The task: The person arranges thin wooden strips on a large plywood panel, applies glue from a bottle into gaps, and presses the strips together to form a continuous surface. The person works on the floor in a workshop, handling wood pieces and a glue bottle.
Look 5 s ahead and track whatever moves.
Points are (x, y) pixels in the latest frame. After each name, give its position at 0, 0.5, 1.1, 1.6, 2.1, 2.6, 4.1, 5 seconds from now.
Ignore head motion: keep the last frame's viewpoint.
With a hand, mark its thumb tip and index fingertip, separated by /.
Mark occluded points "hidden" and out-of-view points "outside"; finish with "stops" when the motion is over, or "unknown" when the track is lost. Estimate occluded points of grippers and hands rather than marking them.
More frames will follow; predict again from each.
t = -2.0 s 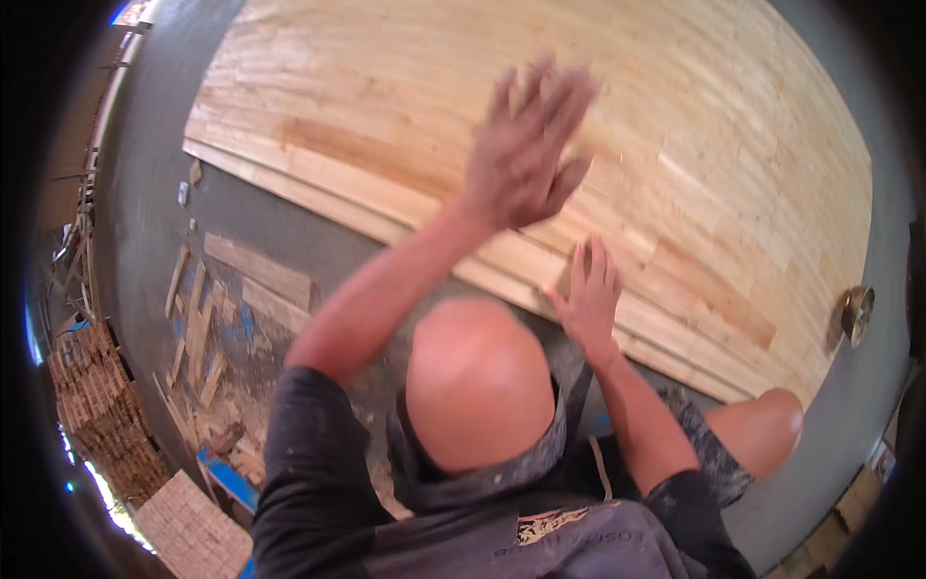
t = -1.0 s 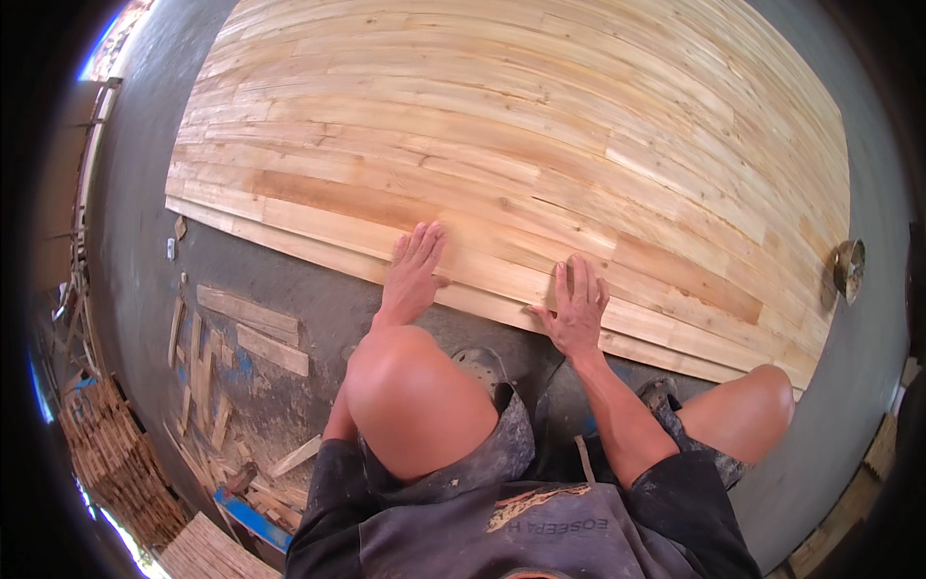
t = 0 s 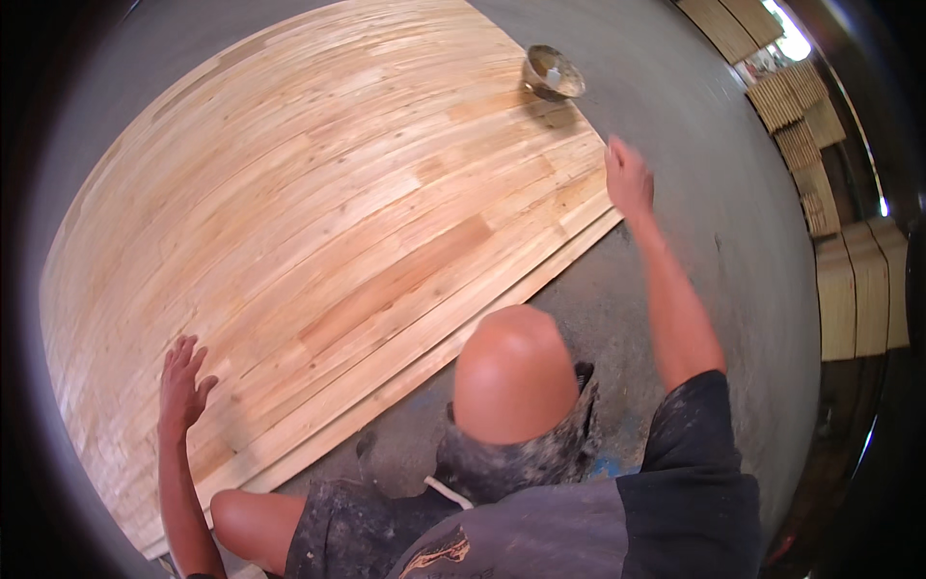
round bucket of sawdust: (553, 74) (553, 74) (553, 74) (553, 74) (553, 74) (466, 111) (472, 107) (458, 130)
white glue bottle with long nozzle: hidden (551, 77) (551, 77) (551, 77) (551, 77) (463, 120) hidden hidden
left hand: (213, 385)/(205, 355) (436, 350)/(423, 288) (433, 369)/(426, 324) (440, 376)/(430, 335) (444, 344)/(417, 311) (475, 99)/(463, 95) (475, 115)/(475, 114) (477, 117)/(476, 116)
right hand: (608, 149)/(608, 146) (531, 225)/(545, 207) (492, 158)/(513, 142) (494, 160)/(515, 144) (579, 87)/(592, 83) (494, 133)/(490, 120) (488, 100)/(490, 100) (493, 145)/(495, 158)

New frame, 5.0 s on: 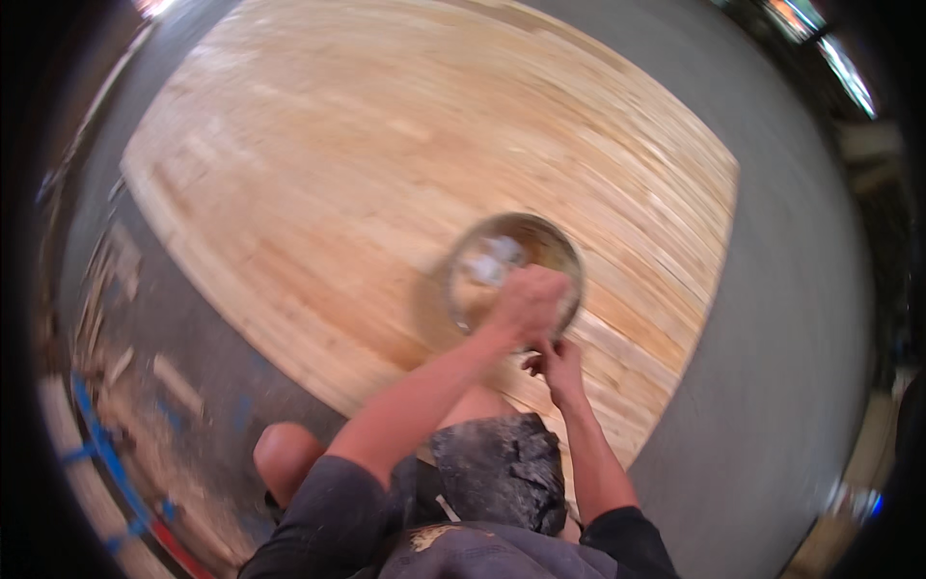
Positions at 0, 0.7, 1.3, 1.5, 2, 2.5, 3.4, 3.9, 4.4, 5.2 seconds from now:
round bucket of sawdust: (514, 281) (416, 153) (347, 86) stops
left hand: (555, 293)/(557, 293) (352, 223)/(340, 211) (297, 306)/(270, 328) (300, 307)/(272, 329) (309, 322)/(282, 341) (295, 298)/(269, 319) (321, 337)/(317, 369) (338, 353)/(329, 372) (335, 355)/(325, 374) (338, 375)/(323, 371)
right hand: (540, 332)/(534, 342) (457, 182)/(450, 194) (401, 118)/(408, 119) (396, 165)/(406, 138) (412, 180)/(426, 151) (392, 155)/(397, 129) (388, 146)/(397, 122) (392, 153)/(390, 135) (352, 102)/(348, 99) (363, 338)/(331, 351)

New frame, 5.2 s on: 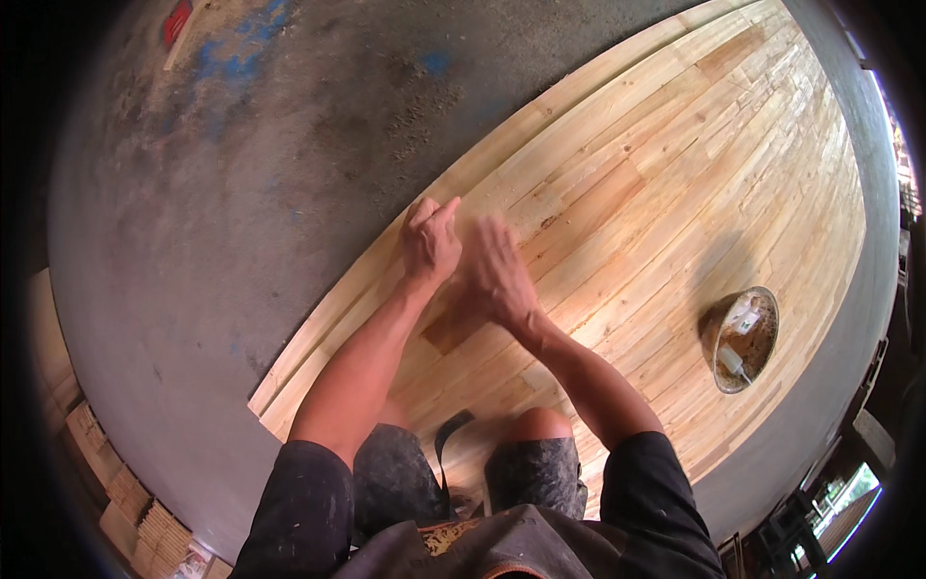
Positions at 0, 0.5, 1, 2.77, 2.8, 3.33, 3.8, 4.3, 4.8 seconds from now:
white glue bottle with long nozzle: (731, 360) (731, 360) (731, 360) (731, 360) (731, 360) (764, 357) (549, 326) (487, 304) (500, 293)
left hand: (446, 217)/(456, 199) (454, 217)/(455, 203) (456, 199)/(445, 226) (449, 201)/(430, 218) (452, 202)/(433, 220) (454, 202)/(440, 223) stops
right hand: (483, 269)/(479, 228) (519, 211)/(549, 177) (429, 302)/(435, 245) (741, 358)/(738, 377) (740, 357)/(740, 376) (761, 350)/(766, 356) (535, 332)/(546, 316) (479, 312)/(490, 298) (493, 300)/(503, 287)

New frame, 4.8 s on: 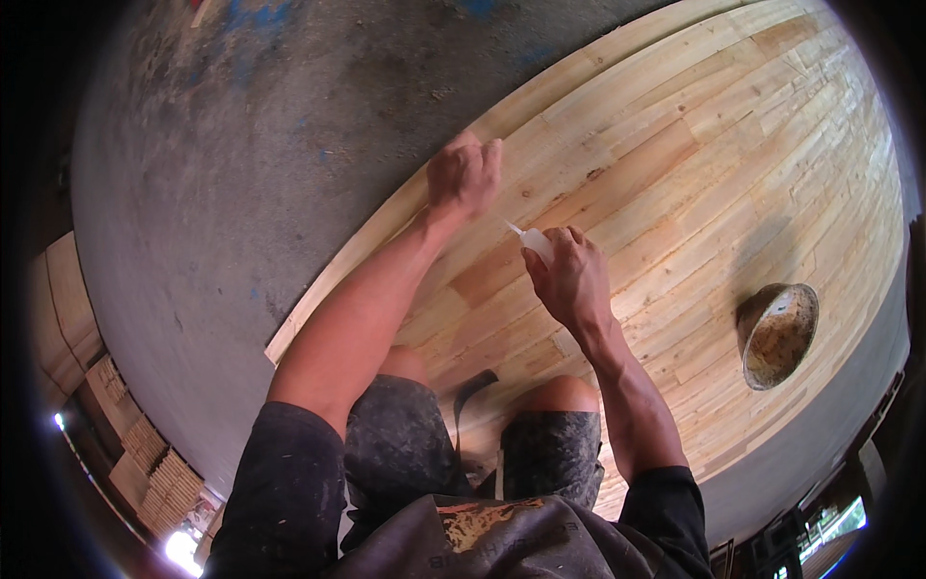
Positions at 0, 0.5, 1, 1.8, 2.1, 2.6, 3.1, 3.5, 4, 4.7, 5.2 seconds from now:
white glue bottle with long nozzle: (538, 246) (565, 226) (594, 206) (640, 172) (649, 164) (652, 162) (672, 161) (729, 201) stops
left hand: (497, 138)/(478, 163) (499, 140)/(478, 163) (496, 138)/(476, 164) (491, 139)/(475, 161) (491, 141)/(476, 163) (491, 142)/(477, 161) (492, 139)/(477, 160) (533, 210)/(492, 142) (531, 213)/(496, 150) (522, 193)/(506, 155) (529, 153)/(521, 141)
right hand: (531, 252)/(542, 239) (557, 232)/(571, 222) (582, 208)/(597, 201) (625, 175)/(642, 178) (638, 166)/(652, 174) (634, 165)/(653, 177) (658, 160)/(670, 159) (717, 206)/(734, 207) (572, 110)/(575, 84) (586, 112)/(575, 99) (602, 102)/(585, 93)

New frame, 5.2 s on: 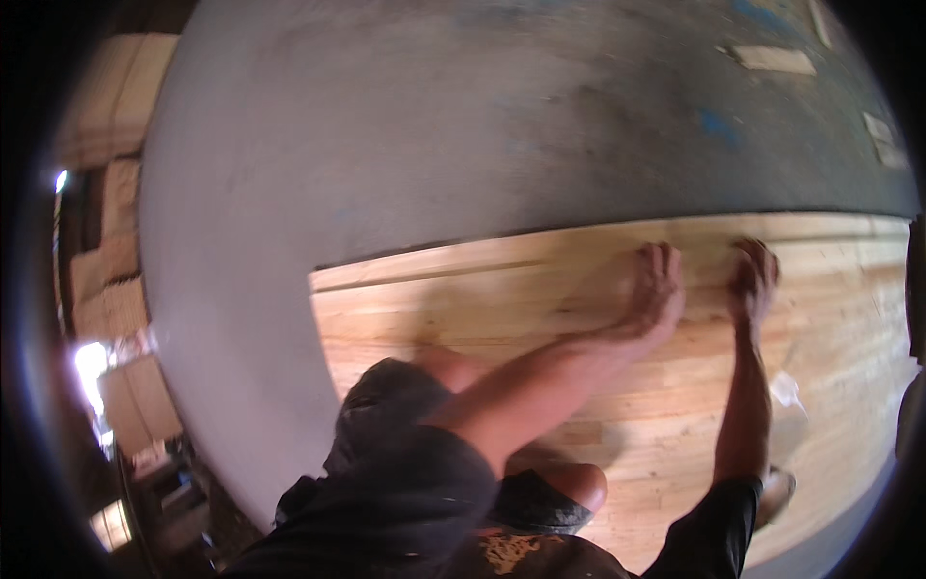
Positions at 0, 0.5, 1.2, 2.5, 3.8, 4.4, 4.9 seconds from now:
left hand: (677, 269)/(672, 253) (719, 291)/(725, 267) (722, 292)/(723, 259) (620, 276)/(629, 237) (676, 294)/(702, 264) (647, 391)/(689, 383) (481, 287)/(485, 255)

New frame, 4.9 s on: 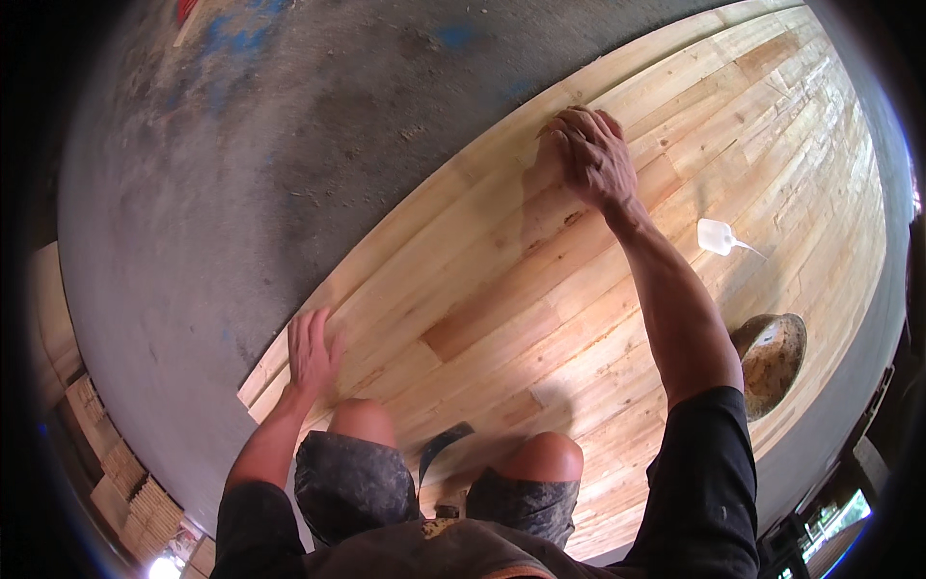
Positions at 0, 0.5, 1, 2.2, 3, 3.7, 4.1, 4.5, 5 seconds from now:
left hand: (344, 329)/(328, 301) (344, 350)/(325, 325) (339, 345)/(325, 325) (341, 344)/(342, 324) (342, 344)/(343, 324) (337, 340)/(330, 316) (338, 340)/(332, 314) (337, 343)/(323, 313) (349, 347)/(323, 315)
right hand: (560, 138)/(553, 127) (578, 130)/(584, 97) (746, 356)/(748, 360) (397, 364)/(386, 325) (420, 288)/(453, 249) (386, 360)/(377, 327) (393, 276)/(422, 234) (408, 226)/(434, 178) (643, 294)/(678, 290)

